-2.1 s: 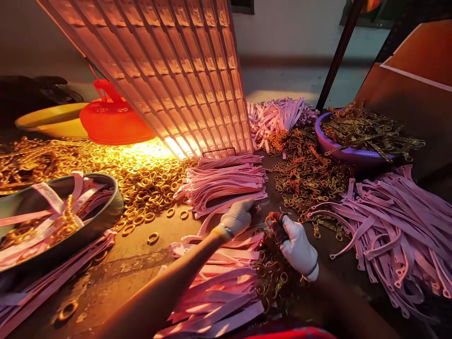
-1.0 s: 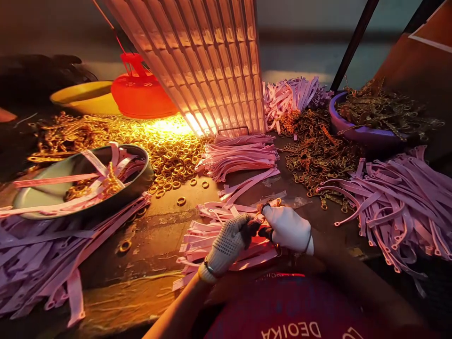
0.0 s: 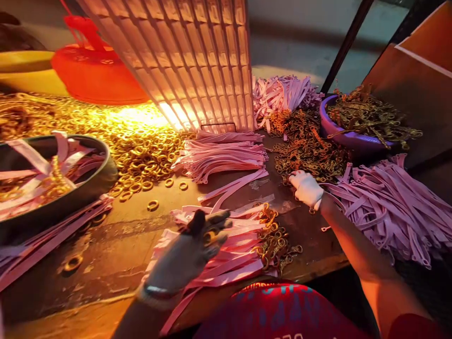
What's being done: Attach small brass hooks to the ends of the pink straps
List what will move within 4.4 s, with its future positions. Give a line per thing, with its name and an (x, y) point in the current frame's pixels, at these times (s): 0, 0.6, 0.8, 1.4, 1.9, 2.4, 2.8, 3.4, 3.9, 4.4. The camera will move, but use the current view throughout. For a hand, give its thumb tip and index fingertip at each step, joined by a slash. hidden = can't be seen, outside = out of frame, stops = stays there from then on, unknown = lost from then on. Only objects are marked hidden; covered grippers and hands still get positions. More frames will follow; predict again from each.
pink strap: hidden hidden hidden hidden hidden (223, 187) (215, 270) (202, 291) (217, 281) (209, 278)
small brass hook: (290, 180) (256, 205) (251, 214) (250, 228) (261, 208) (272, 198) (254, 209) (249, 218) (251, 234) hidden
right hand: (294, 188)/(289, 184) (263, 206)/(256, 200) (241, 236)/(236, 226) (256, 239)/(247, 229) (265, 218)/(262, 220) (277, 208)/(270, 196) (264, 223)/(259, 218) (259, 236)/(253, 224) (259, 248)/(256, 239) (275, 192)/(279, 192)

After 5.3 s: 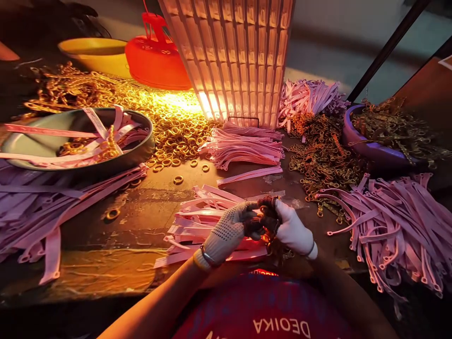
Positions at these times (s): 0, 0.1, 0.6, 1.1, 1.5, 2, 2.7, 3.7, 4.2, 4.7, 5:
pink strap: hidden hidden hidden hidden hidden (240, 175) (240, 194) (219, 215) (259, 202) (256, 201) (245, 229)
small brass hook: (263, 211) (268, 211) (284, 204) (267, 215) (269, 202) (289, 196) (286, 198) (290, 196) (289, 198) (282, 203) (265, 213)
left hand: (267, 220)/(268, 207) (267, 227)/(269, 208) (259, 232)/(262, 209) (263, 217)/(262, 205) (269, 195)/(270, 193) (273, 173)/(274, 169) (258, 214)/(260, 210) (172, 232)/(186, 226) (254, 199)/(251, 200) (262, 199)/(259, 202) (266, 213)/(262, 223)
right hand: (259, 221)/(256, 210) (264, 218)/(263, 209) (279, 211)/(279, 204) (266, 226)/(264, 226) (270, 212)/(269, 219) (292, 203)/(285, 199) (289, 204)/(284, 196) (290, 204)/(287, 192) (289, 205)/(285, 195) (285, 217)/(277, 207) (277, 229)/(270, 221)

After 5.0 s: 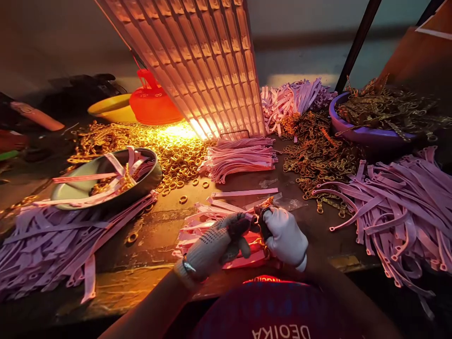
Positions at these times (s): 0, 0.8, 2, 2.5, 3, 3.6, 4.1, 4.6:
pink strap: (237, 235) (241, 259) (240, 257) (242, 256) hidden hidden hidden hidden
pink strap: (245, 193) (245, 193) (245, 193) (245, 193) (245, 193) (245, 193) (245, 193) (235, 193)
small brass hook: (258, 217) (261, 227) (260, 232) (264, 238) hidden hidden hidden hidden
small brass hook: hidden hidden hidden hidden (298, 177) (261, 203) (260, 227) (282, 202)
left hand: (250, 217)/(252, 227) (253, 234)/(254, 247) (252, 233)/(253, 244) unknown
right hand: (271, 231)/(263, 224) (270, 238)/(265, 231) (271, 239)/(264, 233) (267, 249)/(270, 244) (301, 184)/(299, 182) (264, 206)/(261, 204) (270, 239)/(264, 238) (281, 212)/(277, 210)

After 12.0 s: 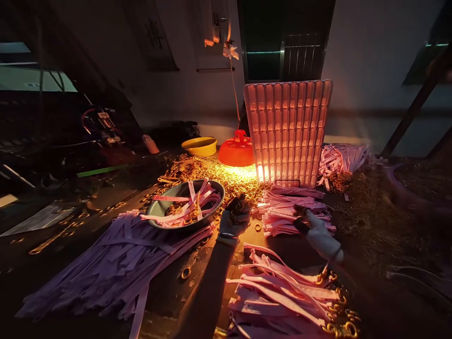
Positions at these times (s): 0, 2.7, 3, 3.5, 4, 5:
small brass hook: hidden hidden hidden (350, 224) (325, 249) (257, 226)
handful of brass rings: (239, 204) (232, 214) (253, 223) (312, 258) (312, 260) (257, 252)
left hand: (238, 200)/(242, 197) (236, 206)/(234, 204) (251, 215)/(254, 210) (308, 248)/(316, 247) (320, 251)/(320, 244) (259, 239)/(260, 237)
right hand: (297, 224)/(295, 210) (346, 236)/(342, 233) (349, 228)/(340, 226) (351, 228)/(345, 225) (324, 260)/(318, 244) (260, 234)/(257, 220)

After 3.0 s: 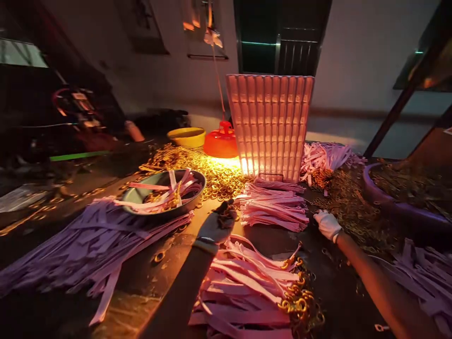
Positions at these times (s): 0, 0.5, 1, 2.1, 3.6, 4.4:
small brass hook: hidden (325, 219) (291, 240) (228, 216) (223, 205) (227, 198)
handful of brass rings: (227, 214) (280, 249) (277, 250) (225, 241) (213, 221) (215, 217)
left hand: (226, 206)/(229, 202) (277, 240)/(285, 239) (286, 242)/(288, 236) (230, 229)/(230, 227) (221, 211)/(221, 211) (215, 205)/(219, 206)
right hand: (323, 223)/(316, 221) (325, 224)/(321, 220) (287, 250)/(285, 236) (228, 224)/(228, 211) (221, 209)/(226, 210) (220, 201)/(231, 202)

